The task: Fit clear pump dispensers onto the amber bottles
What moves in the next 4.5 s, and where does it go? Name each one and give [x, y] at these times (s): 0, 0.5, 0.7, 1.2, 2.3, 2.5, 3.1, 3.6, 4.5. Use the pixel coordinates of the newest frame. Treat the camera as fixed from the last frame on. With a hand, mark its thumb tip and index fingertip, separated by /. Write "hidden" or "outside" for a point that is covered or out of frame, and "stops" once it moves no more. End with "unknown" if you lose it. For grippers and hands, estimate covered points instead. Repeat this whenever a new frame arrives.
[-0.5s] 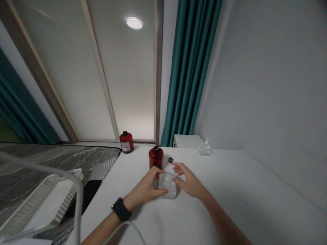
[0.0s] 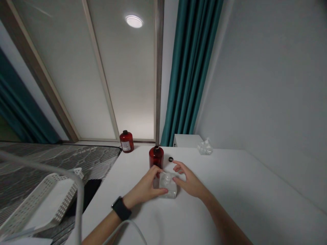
white pump dispenser with tube: [171, 171] [170, 170] [171, 170] [170, 170] [171, 170] [170, 172] [174, 169] [179, 166] [182, 165]
right hand: [175, 179]/[172, 163] [169, 181]/[170, 161] [174, 178]/[172, 161] [172, 180]/[171, 160] [176, 179]/[169, 163] [168, 182]/[162, 171] [173, 174]/[171, 161] [178, 170]/[177, 158] [180, 167]/[179, 156]

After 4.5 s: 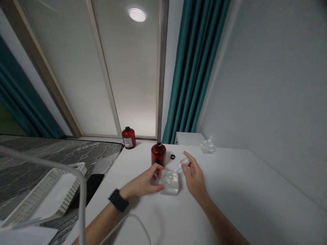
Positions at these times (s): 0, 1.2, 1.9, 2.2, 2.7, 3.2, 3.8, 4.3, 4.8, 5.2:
white pump dispenser with tube: [184, 163] [181, 164] [188, 159] [191, 159] [192, 160] [187, 157] [183, 155] stops
right hand: [182, 164]/[182, 153] [180, 165]/[179, 153] [188, 157]/[189, 151] [191, 156]/[191, 153] [191, 158]/[192, 159] [186, 156]/[187, 155] [183, 154]/[185, 151] [183, 154]/[185, 150] [178, 162]/[175, 158] [176, 174]/[170, 169]

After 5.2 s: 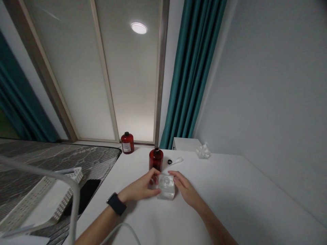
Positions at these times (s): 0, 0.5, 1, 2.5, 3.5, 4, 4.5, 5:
clear square bottle: [166, 186] [166, 186] [167, 185] [167, 183] [167, 185] [170, 181] stops
uncapped amber bottle: [156, 161] [156, 161] [156, 161] [153, 167] [149, 172] [152, 177] [154, 174] [154, 178]
left hand: [160, 191]/[161, 178] [158, 181]/[160, 178] [146, 164]/[146, 151] [158, 167]/[156, 154] [153, 175]/[152, 161] [157, 176]/[152, 163] [157, 176]/[154, 162] [159, 184]/[159, 168]
right hand: [173, 178]/[167, 174] [168, 197]/[165, 174] [168, 193]/[167, 173] [169, 191]/[168, 171] [167, 194]/[168, 174] [167, 189]/[172, 170] [166, 189]/[173, 168] [167, 189]/[176, 163]

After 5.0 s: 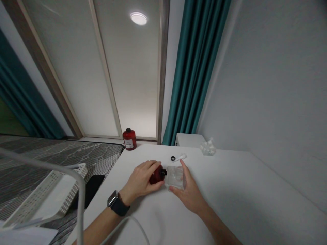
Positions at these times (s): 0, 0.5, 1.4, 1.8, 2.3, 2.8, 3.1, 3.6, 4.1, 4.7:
right hand: [171, 187]/[179, 159] [170, 188]/[179, 158] [172, 187]/[179, 159] [172, 186]/[177, 158] [173, 187]/[178, 157] [173, 186]/[175, 155] [173, 185]/[174, 154] [173, 185]/[172, 153] stops

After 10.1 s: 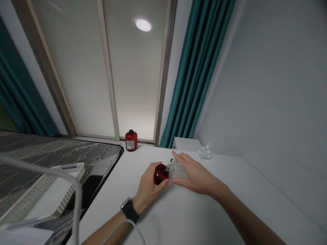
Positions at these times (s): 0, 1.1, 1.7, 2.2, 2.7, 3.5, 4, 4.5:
right hand: [173, 181]/[170, 152] [174, 180]/[173, 160] [174, 179]/[172, 159] stops

